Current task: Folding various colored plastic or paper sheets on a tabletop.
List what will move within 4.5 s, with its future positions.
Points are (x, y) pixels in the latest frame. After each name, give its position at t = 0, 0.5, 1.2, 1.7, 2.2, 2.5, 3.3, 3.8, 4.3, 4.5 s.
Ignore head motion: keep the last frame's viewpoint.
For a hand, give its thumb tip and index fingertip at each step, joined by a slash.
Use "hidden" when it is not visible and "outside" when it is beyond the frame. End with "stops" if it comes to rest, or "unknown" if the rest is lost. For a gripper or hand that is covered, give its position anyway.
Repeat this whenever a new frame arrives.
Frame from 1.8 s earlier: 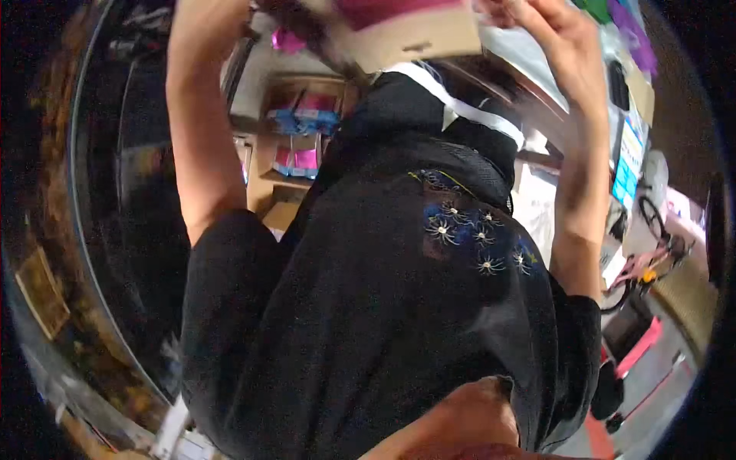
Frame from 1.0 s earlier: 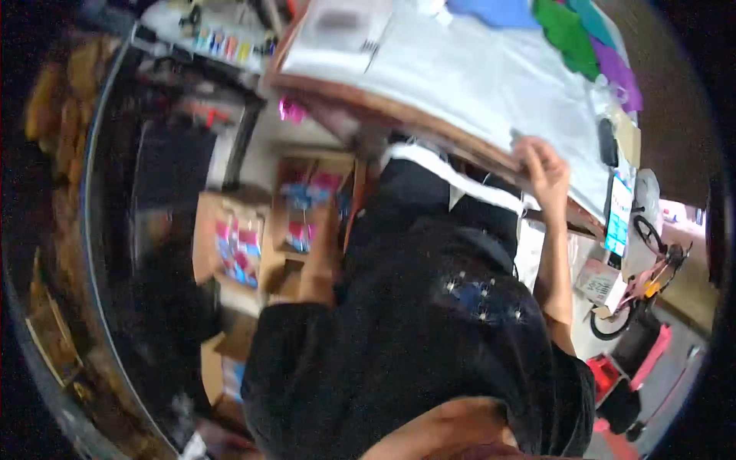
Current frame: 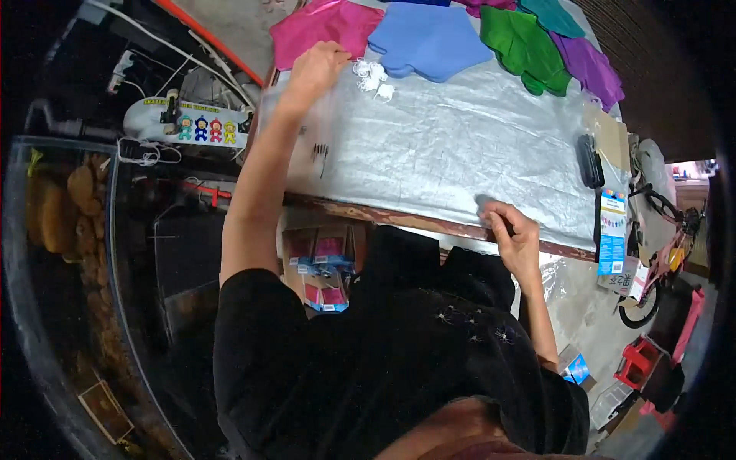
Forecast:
pink foil balloon sheet: (325, 29) (327, 25) (316, 17) (215, 61) (217, 44) (482, 108) (491, 152) stops
left hand: (346, 60)/(347, 51) (337, 51)/(331, 53) (320, 31)/(320, 32) (175, 78)/(181, 76) (248, 49)/(246, 40) (467, 154)/(478, 159) outside outside (427, 77)/(430, 69) (424, 73)/(422, 65)
right hand: (493, 214)/(488, 206) (416, 72)/(394, 54) (347, 51)/(347, 46) (336, 54)/(340, 31) (359, 16)/outside (576, 61)/(572, 41) (510, 136)/(499, 112) (502, 125)/(489, 105) (516, 130)/(505, 109) (514, 131)/(503, 108)

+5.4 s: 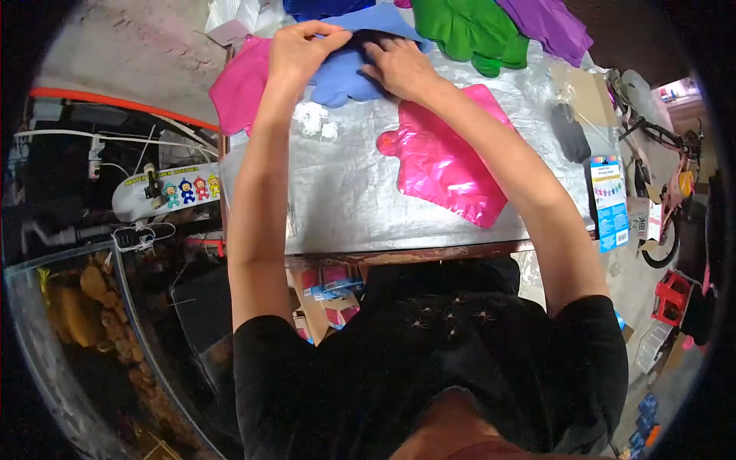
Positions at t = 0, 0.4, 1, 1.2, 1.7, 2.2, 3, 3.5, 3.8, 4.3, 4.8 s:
light blue foil balloon sheet: (366, 23) (356, 38) (210, 28) (248, 35) (357, 33) (326, 11) (486, 150) (461, 135) (444, 130) (433, 140) (432, 167)
left hand: (343, 35)/(338, 32) (305, 10)/outside outside outside (350, 35)/(332, 18) (369, 15)/(354, 13) (443, 171)/(468, 177) (383, 153)/(393, 127) (373, 165)/(379, 131) (392, 152)/(396, 128) (479, 56)/(479, 51)
right hand: (367, 67)/(371, 47) (367, 75)/(385, 65) (363, 77)/(365, 49) (365, 65)/(371, 45) (479, 99)/(452, 104) (508, 184)/(492, 180) (575, 138)/(532, 137) (514, 135)/(519, 126) (497, 128)/(499, 122) (474, 182)/(487, 139) (518, 161)/(515, 120)

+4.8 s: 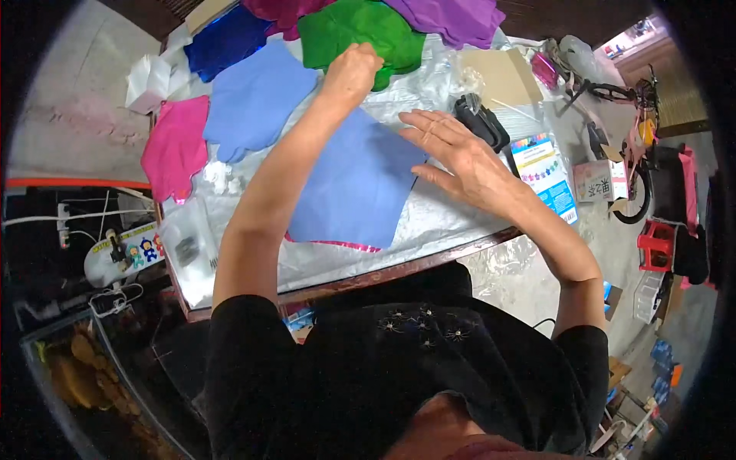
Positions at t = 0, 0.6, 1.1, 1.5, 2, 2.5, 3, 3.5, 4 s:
green foil balloon sheet: (362, 34) (361, 32) (355, 28) (359, 6) (359, 68) (359, 156) (349, 163) (350, 172) (361, 186)
left hand: (378, 67)/(378, 62) (370, 53)/(363, 56) (368, 46)/(362, 51) (355, 17)/(357, 8) outside (310, 194)/(332, 186) (309, 231)/(270, 175) (301, 202)/(278, 157) (457, 30)/(458, 24)
right hand: (419, 173)/(404, 132) (402, 65)/(377, 42) (415, 66)/(394, 50) (367, 49)/(373, 36) (358, 63)/(366, 38) (414, 109)/(402, 119) (406, 148)/(402, 141) (402, 166)/(401, 163) (511, 177)/(510, 167)

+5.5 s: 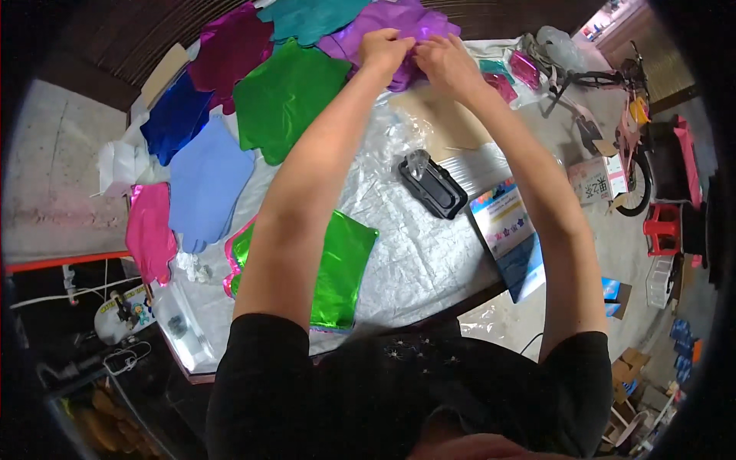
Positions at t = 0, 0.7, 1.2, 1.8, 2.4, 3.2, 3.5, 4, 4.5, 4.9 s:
green foil balloon sheet: (328, 270) (328, 270) (328, 270) (328, 270) (328, 270) (328, 270) (328, 270) (328, 270) (328, 270) (271, 275)
light purple foil balloon sheet: (391, 29) (325, 130) (251, 295) (284, 299) (319, 284) (323, 243) (315, 243) (317, 244) (314, 242) (311, 247)
left hand: (412, 39)/(400, 38) (151, 17)/(157, 6) (260, 301)/(261, 303) (296, 325)/(297, 324) (303, 310)/(318, 306) (249, 291)/(227, 267) (277, 320)/(257, 303) (248, 268)/(235, 260) (253, 261)/(237, 255) (246, 256)/(233, 248)
right hand: (421, 62)/(417, 49) (411, 55)/(412, 45) (391, 151)/(348, 182) (357, 193)/(370, 207) (368, 230)/(378, 235) (377, 233)/(378, 225) (369, 235)/(369, 221) (370, 236)/(370, 223) (369, 237)/(371, 226) (365, 238)/(368, 231)

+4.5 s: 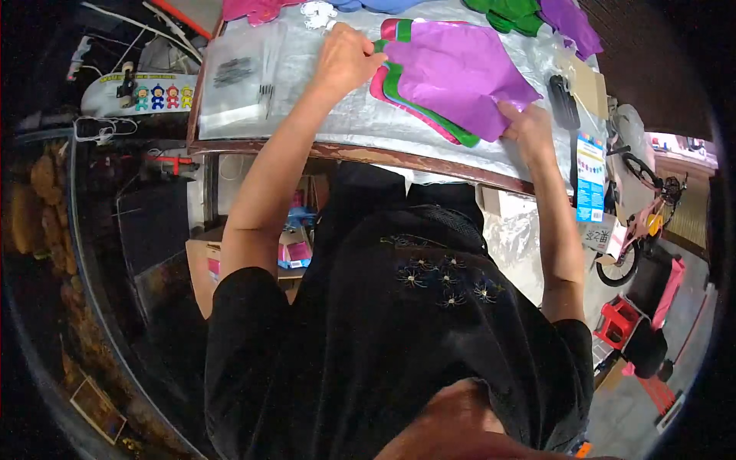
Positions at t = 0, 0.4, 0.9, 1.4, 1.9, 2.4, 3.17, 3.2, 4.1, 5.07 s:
dark blue foil balloon sheet: outside outside outside outside outside outside outside outside outside (515, 100)
left hand: (383, 57)/(368, 44) (384, 48)/(367, 37) (372, 51)/(355, 36) (393, 109)/(381, 79) (388, 73)/(384, 56) outside outside outside unknown
right hand: (502, 105)/(498, 102) (500, 103)/(497, 103) (499, 105)/(495, 108) (521, 108)/(534, 109) (504, 114)/(518, 90) (503, 85)/(497, 50) outside outside outside (584, 83)/(538, 83)

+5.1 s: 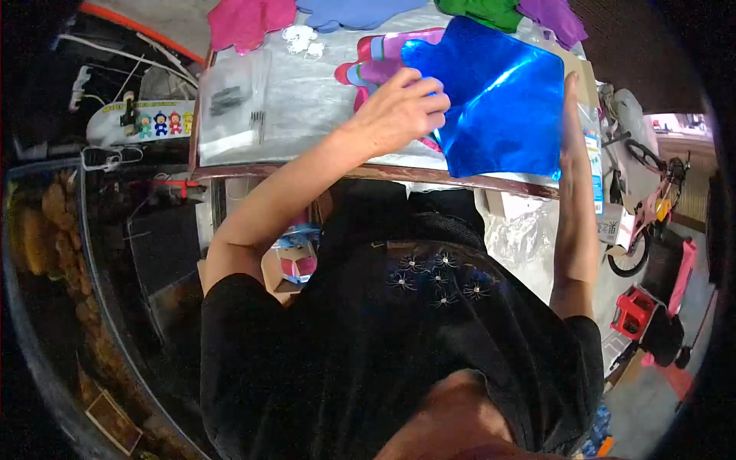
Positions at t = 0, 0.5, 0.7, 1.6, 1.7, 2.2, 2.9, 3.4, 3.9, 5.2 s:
dark blue foil balloon sheet: (497, 101) (461, 84) (449, 79) (453, 70) stops
magenta foil balloon sheet: outside outside outside outside outside outside outside outside (479, 43) (453, 87)
left hand: (430, 124)/(434, 123) (422, 124)/(429, 121) (419, 121)/(423, 119) outside outside outside outside unknown
right hand: (567, 74)/(523, 79) (506, 86)/(512, 85) (495, 80)/(510, 64) (489, 108)/(485, 65) (515, 82)/(508, 41) outside outside outside (541, 56)/(498, 59) (483, 117)/(469, 96)

